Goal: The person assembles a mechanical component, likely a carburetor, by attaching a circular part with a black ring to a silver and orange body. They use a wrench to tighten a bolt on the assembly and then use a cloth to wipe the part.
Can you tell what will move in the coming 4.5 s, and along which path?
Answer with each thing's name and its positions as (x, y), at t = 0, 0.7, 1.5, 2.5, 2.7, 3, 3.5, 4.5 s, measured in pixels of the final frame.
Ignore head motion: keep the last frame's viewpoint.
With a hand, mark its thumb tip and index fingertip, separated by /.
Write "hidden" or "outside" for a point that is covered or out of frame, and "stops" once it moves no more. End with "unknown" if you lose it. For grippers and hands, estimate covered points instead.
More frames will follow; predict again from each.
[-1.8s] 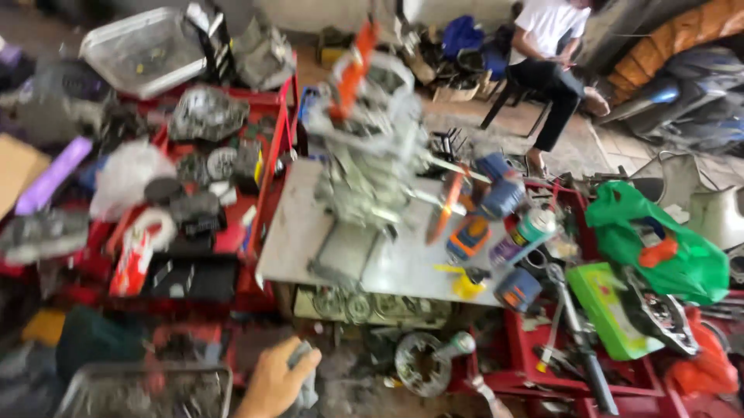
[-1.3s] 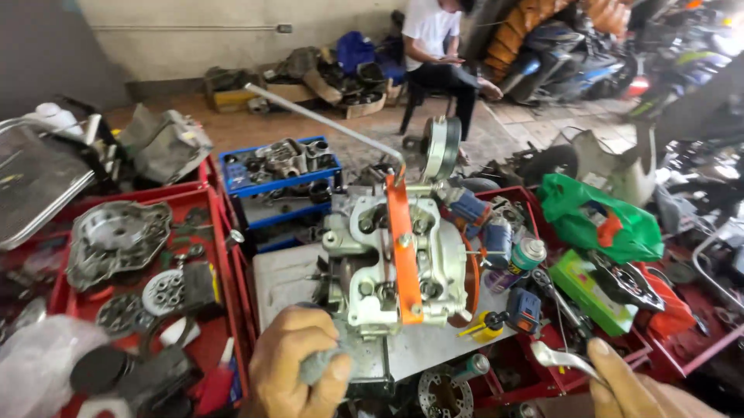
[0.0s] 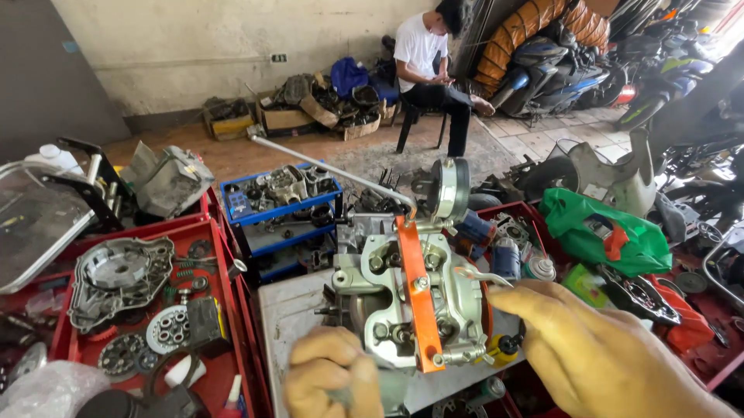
silver offset wrench: (491, 279) (466, 298) (470, 286) (474, 319) (472, 312) (478, 311) (459, 300) (473, 305)
gray cloth: (386, 387) (392, 339) hidden hidden hidden hidden hidden hidden
left hand: (374, 360)/(353, 371) (474, 385)/(375, 294) (471, 362)/(403, 242) (474, 380)/(427, 256) (473, 379)/(426, 257) (484, 374)/(426, 253) (468, 348)/(419, 246) (455, 344)/(419, 250)
right hand: (529, 336)/(500, 287) (493, 380)/(477, 293) (515, 320)/(498, 278) (530, 375)/(458, 317) (526, 346)/(483, 304) (507, 342)/(470, 296) (521, 382)/(464, 284) (562, 363)/(502, 306)

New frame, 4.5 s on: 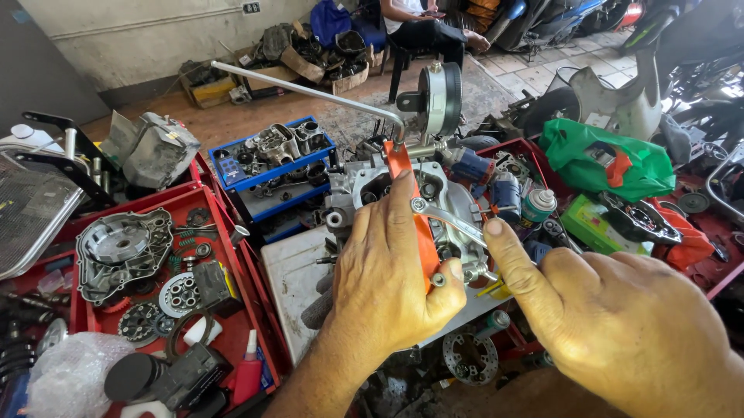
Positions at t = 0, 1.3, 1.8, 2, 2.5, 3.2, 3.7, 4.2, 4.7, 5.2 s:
silver offset wrench: (467, 229) (486, 189) (486, 187) (486, 187) (487, 188) (489, 168) (487, 155) (483, 179) (475, 192) (477, 205)
left hand: (450, 268)/(405, 175) (452, 273)/(412, 180) (450, 272)/(413, 180) (448, 271)/(415, 180) (452, 275)/(412, 179) (466, 277)/(390, 181) (402, 207)/(393, 174) (480, 289)/(388, 183) (422, 314)/(396, 219) (501, 304)/(411, 185)
right hand: (562, 276)/(498, 225) (503, 163)/(541, 161) (495, 164)/(545, 157) (494, 164)/(542, 157) (492, 168)/(541, 158) (502, 197)/(513, 163) (533, 169)/(487, 172) (554, 197)/(489, 186) (557, 189)/(496, 191) (560, 192)/(483, 183)

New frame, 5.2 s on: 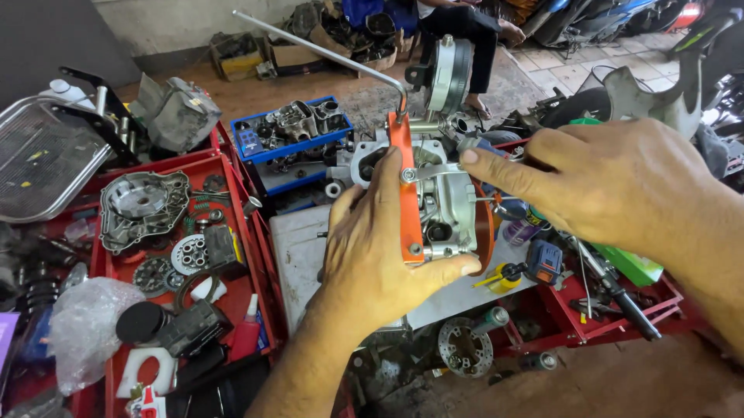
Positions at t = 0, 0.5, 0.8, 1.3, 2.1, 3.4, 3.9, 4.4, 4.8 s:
silver offset wrench: (453, 170) (454, 187) (454, 190) (451, 167) (452, 178) (431, 287) (445, 284) stops
gray cloth: hidden hidden hidden hidden hidden (312, 174) (317, 134) stops
long L-shaped hex key: (322, 50) (322, 50) (322, 50) (322, 50) (322, 50) (358, 75) (366, 90) (379, 90) (379, 91)
left hand: (473, 275)/(398, 151) (473, 268)/(394, 154) (476, 265)/(394, 152) (467, 267)/(396, 155) (458, 257)/(392, 147) (362, 60)/(339, 48) (362, 81)/(320, 69) (376, 87)/(320, 73) (374, 86)/(319, 77)
right hand: (548, 174)/(471, 157) (537, 238)/(477, 182) (543, 240)/(479, 185) (526, 149)/(466, 145) (521, 215)/(471, 160) (436, 310)/(428, 301) (522, 262)/(501, 240) (432, 104)/(447, 26) (421, 108)/(451, 30)

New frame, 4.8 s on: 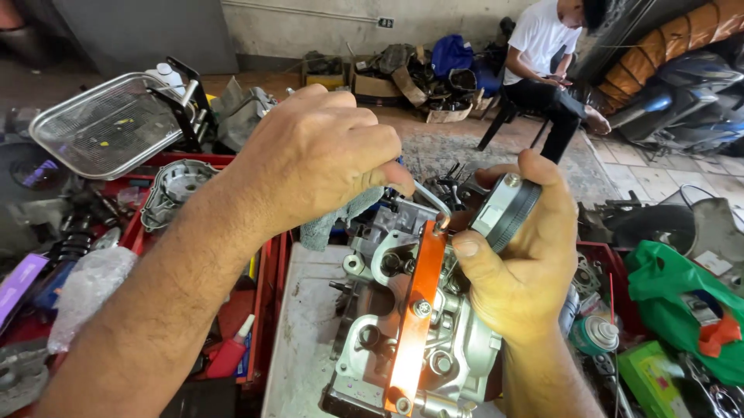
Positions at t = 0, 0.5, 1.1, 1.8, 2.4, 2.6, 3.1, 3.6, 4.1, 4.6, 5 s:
gray cloth: (335, 218) (331, 223) (343, 323) outside outside outside outside outside outside outside outside
long L-shaped hex key: (423, 192) (422, 186) (406, 237) (420, 256) (421, 253) (426, 252) (428, 249) (427, 251) (440, 237) (445, 224) (428, 232)
dial gauge with black ring: (505, 212) (501, 204) (493, 206) (490, 203) (501, 215) (504, 219) (510, 219) (514, 222) (511, 224) (507, 214) (504, 215)
left hand: (419, 187)/(359, 164) (417, 183)/(356, 169) (364, 265)/(362, 236) (374, 380)/(414, 304) (382, 370)/(394, 330) (397, 362)/(424, 300) (399, 368)/(444, 280) (399, 365)/(442, 285) (400, 360)/(445, 254) (344, 335)/(362, 281) (455, 248)/(432, 219)
right hand: (462, 241)/(527, 160) (460, 237)/(526, 153) (470, 252)/(533, 133) (458, 240)/(456, 228) (463, 244)/(461, 226) (465, 251)/(475, 210) (479, 262)/(515, 173) (487, 266)/(520, 179) (484, 270)/(519, 182) (494, 266)/(515, 173) (490, 265)/(527, 173)

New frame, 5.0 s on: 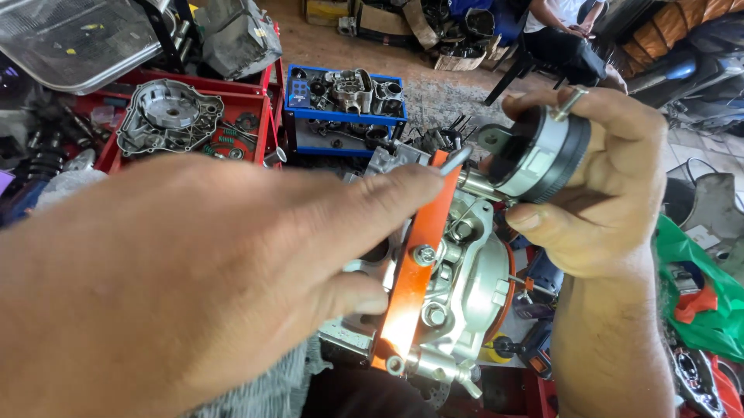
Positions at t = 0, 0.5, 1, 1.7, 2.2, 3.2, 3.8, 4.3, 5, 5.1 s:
gray cloth: (270, 385) (347, 274) (356, 277) (359, 275) (355, 276) (367, 288) hidden hidden (433, 28) (431, 24)
long L-shaped hex key: (455, 160) (346, 225) (228, 295) (228, 295) (228, 295) (228, 295) (466, 145) (457, 126) (442, 117) (443, 118)
dial gauge with black ring: (542, 154) (553, 170) (530, 173) (529, 170) (532, 171) (564, 177) (559, 173) (555, 165) (553, 153) (550, 149)
left hand: (487, 183)/(462, 144) (550, 177)/(525, 132) (538, 191)/(547, 127) (530, 178)/(538, 126) (534, 177)/(530, 135) (549, 206)/(537, 136) (336, 110)/(366, 154) (476, 149)/(423, 112) (492, 146)/(395, 95) (492, 146)/(398, 93)
right hand: (513, 214)/(583, 101) (498, 232)/(488, 173) (453, 217)/(448, 203) (455, 220)/(449, 208) (466, 222)/(460, 187) (511, 230)/(558, 155) (521, 224)/(568, 154) (517, 219)/(564, 150) (508, 221)/(531, 148) (510, 225)/(523, 149)

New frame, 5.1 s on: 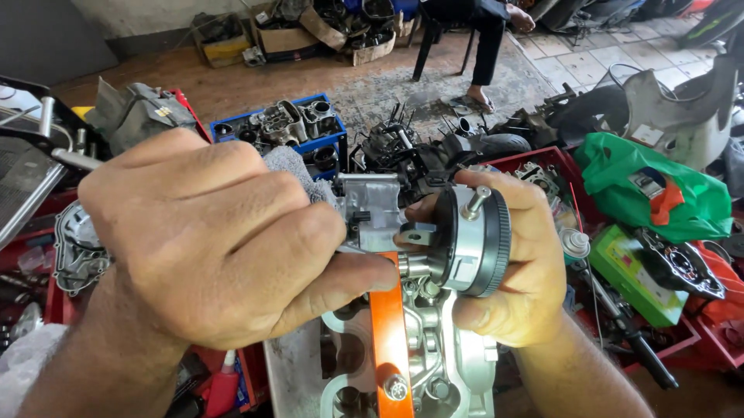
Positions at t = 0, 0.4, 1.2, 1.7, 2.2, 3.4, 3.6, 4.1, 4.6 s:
gray cloth: (293, 171) (298, 159) (286, 166) (323, 196) hidden hidden hidden hidden hidden
long L-shaped hex key: (351, 248) (362, 245) (361, 250) (74, 182) (69, 215) (386, 264) (380, 266) outside outside
dial gauge with black ring: (471, 240) (479, 228) (474, 239) (475, 243) (489, 266) (485, 256) (482, 253) stops
left hand: (409, 276)/(291, 245) (416, 273)/(297, 239) (411, 274)/(291, 253) (417, 285)/(298, 256) (418, 282)/(300, 267) (436, 258)/(310, 337) (434, 265)/(308, 337) (437, 263)/(318, 349) (435, 256)/(323, 342)
right hand: (465, 321)/(449, 212) (521, 360)/(520, 319) (478, 289)/(495, 255) (491, 278)/(491, 248) (475, 300)/(510, 201) (438, 284)/(439, 254) stops

